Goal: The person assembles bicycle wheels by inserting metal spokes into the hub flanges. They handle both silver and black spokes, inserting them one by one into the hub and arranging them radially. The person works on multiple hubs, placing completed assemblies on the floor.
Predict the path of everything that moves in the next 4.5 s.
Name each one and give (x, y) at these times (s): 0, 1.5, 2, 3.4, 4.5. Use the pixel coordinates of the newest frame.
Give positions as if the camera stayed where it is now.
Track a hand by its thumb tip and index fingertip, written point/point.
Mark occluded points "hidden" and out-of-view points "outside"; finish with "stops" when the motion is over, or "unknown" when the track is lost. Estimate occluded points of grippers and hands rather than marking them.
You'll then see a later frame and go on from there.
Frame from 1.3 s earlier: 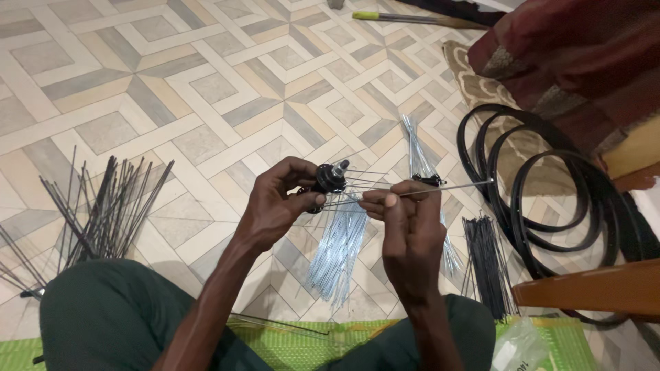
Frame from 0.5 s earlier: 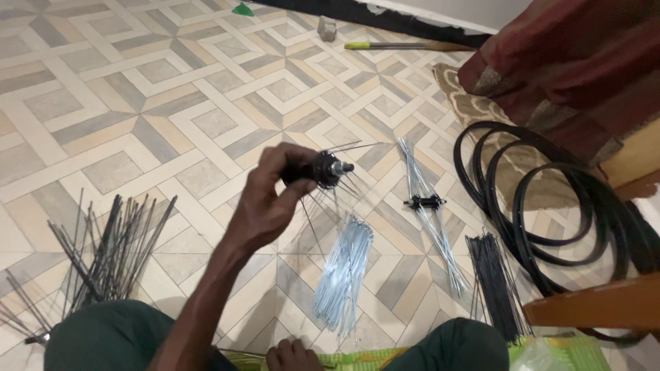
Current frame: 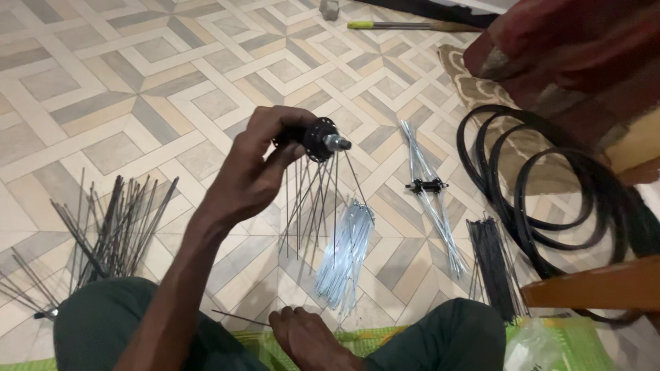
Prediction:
black wheel hub with silver spokes: (312, 138) (285, 158) (287, 161) (280, 156) (297, 135)
loose black spoke: (262, 324) hidden (503, 254) hidden hidden
left hand: (305, 150)/(316, 124) (278, 171)/(287, 148) (276, 173)/(287, 153) (273, 171)/(279, 147) (289, 146)/(299, 124)
right hand: (286, 340)/(278, 321) (383, 255)/(381, 243) (499, 249)/(499, 241) (361, 255)/(370, 242) (423, 245)/(426, 239)

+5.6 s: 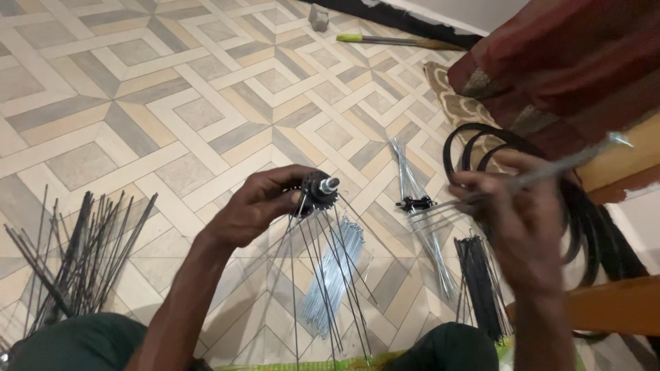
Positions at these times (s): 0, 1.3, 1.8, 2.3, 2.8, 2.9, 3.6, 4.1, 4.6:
black wheel hub with silver spokes: (315, 193) (323, 196) (322, 196) (321, 195) (323, 196) (325, 196) (326, 198) (330, 200) (321, 186)
small bunch of silver spokes: (516, 183) (423, 182) (421, 186) (428, 189) (438, 190) (436, 190) (427, 196) (388, 200) (488, 194)
left hand: (305, 197)/(322, 178) (314, 205)/(330, 186) (313, 204)/(327, 186) (315, 204)/(327, 184) (316, 206)/(330, 187) (317, 207)/(334, 189) (319, 208)/(333, 191) (322, 208)/(336, 189) (315, 198)/(321, 176)
right hand: (491, 175)/(492, 157) (401, 181)/(407, 172) (400, 190)/(401, 179) (401, 196)/(404, 182) (421, 185)/(429, 171) (412, 189)/(421, 177) (405, 194)/(406, 190) (364, 213)/(367, 205) (469, 180)/(486, 161)

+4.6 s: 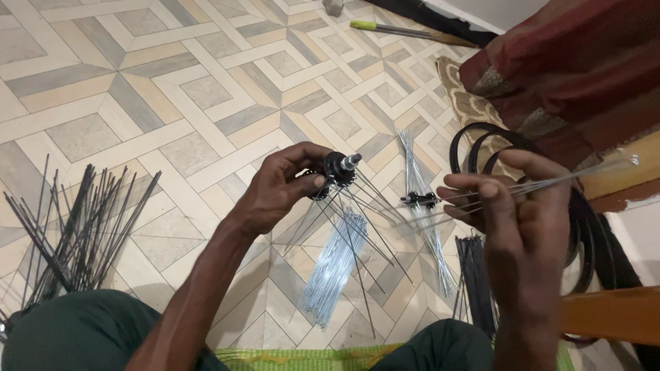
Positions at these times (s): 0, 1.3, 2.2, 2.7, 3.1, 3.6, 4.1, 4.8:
black wheel hub with silver spokes: (333, 172) (339, 181) (334, 183) (333, 186) (338, 195) (362, 253) (386, 269) (373, 297)
small bunch of silver spokes: (510, 192) (497, 184) (392, 282) hidden hidden hidden hidden hidden
left hand: (326, 184)/(333, 162) (330, 192)/(341, 173) (325, 191)/(341, 177) (327, 193)/(342, 180) (331, 197)/(350, 188) (353, 244)/(378, 238) (360, 250)/(398, 259) (409, 252)/(409, 264)
right hand: (493, 176)/(511, 158) (496, 166)/(493, 152) (383, 274)/(389, 264) (358, 290)/(383, 271) (371, 258)/(371, 254) (330, 251)/(318, 234) (356, 247)/(358, 245) (401, 199)/(432, 181)

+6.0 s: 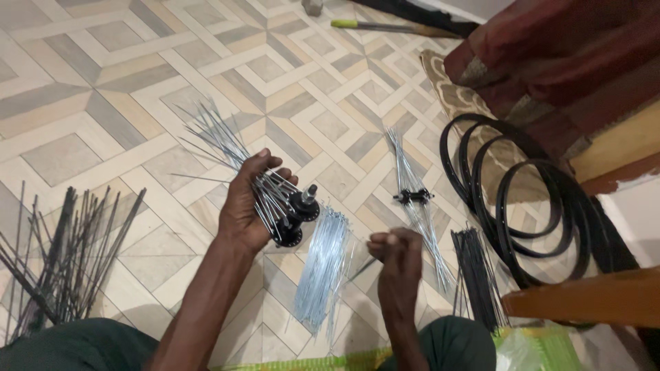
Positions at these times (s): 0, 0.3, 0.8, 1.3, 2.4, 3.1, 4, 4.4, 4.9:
black wheel hub with silver spokes: (296, 216) (297, 213) (298, 219) (302, 223) (305, 220) (308, 225) (310, 212) stops
small bunch of silver spokes: (384, 250) (362, 264) (432, 201) (414, 207) (415, 213) (411, 212) (407, 212) (398, 215) (442, 274)
left hand: (264, 152)/(273, 162) (265, 146)/(278, 160) (274, 144)/(288, 160) (278, 149)/(288, 164) (278, 149)/(288, 163) (282, 153)/(291, 165) (275, 146)/(280, 157) stops
right hand: (392, 239)/(387, 237) (350, 256)/(352, 246) (411, 198)/(415, 181) (393, 204)/(398, 190) (396, 209)/(397, 200) (396, 205)/(396, 199) (395, 209)/(398, 199) (382, 213)/(385, 203) (445, 218)/(437, 195)

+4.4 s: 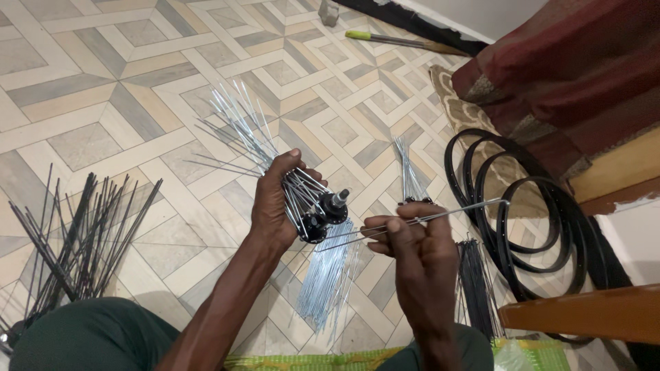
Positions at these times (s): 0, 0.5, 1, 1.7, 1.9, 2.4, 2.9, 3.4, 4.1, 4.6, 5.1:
black wheel hub with silver spokes: (324, 216) (323, 215) (325, 216) (316, 214) (303, 205) (309, 213) (316, 216) (322, 223) (322, 230) (325, 233) (320, 229)
small bunch of silver spokes: (410, 223) (448, 281) (418, 233) hidden hidden hidden hidden hidden hidden hidden hidden
few silver spokes: hidden hidden hidden hidden hidden (355, 300) (369, 284) (478, 239) (462, 220) (452, 226) hidden
left hand: (296, 152)/(301, 162) (296, 153)/(300, 163) (296, 154)/(302, 163) (279, 152)/(283, 159) (258, 144)/(261, 152) (269, 149)/(272, 160) (283, 152)/(288, 161) (294, 161)/(297, 170) (300, 166)/(304, 175) (305, 169)/(308, 178) (298, 164)/(302, 174)
right hand: (397, 219)/(399, 210) (454, 229)/(447, 207) (396, 231)/(373, 236) (350, 267)/(362, 251) (346, 286)/(362, 284) (355, 282)/(359, 276) (364, 280)/(362, 274) (447, 233)/(452, 225) (435, 215)/(445, 207) (432, 218)/(437, 210) (365, 258)/(368, 246)

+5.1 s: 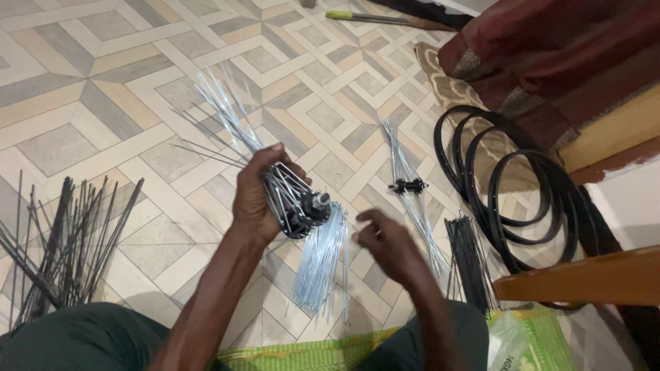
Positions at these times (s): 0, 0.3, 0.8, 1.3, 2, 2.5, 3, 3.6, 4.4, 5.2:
black wheel hub with silver spokes: (307, 213) (292, 217) (296, 221) (294, 226) (291, 225) (299, 226) (303, 231) (304, 230) (312, 223) (305, 207)
pair of silver spokes: hidden hidden hidden hidden (364, 245) (448, 169) (363, 195) (429, 170) hidden hidden
left hand: (278, 147)/(284, 157) (267, 141)/(272, 153) (280, 150)/(283, 163) (285, 151)/(288, 165) (285, 151)/(286, 163) (294, 158)/(295, 167) (300, 161)/(301, 171) (299, 160)/(302, 171) (296, 153)/(298, 164) (275, 142)/(277, 148)
right hand: (358, 239)/(360, 226) (342, 265)/(357, 254) (336, 253)/(347, 244) (343, 257)/(357, 242) (353, 253)/(352, 250) (412, 175)/(420, 158) (364, 194)/(360, 173) (390, 179)/(396, 166) (313, 257)/(368, 178) (299, 272)/(293, 257)

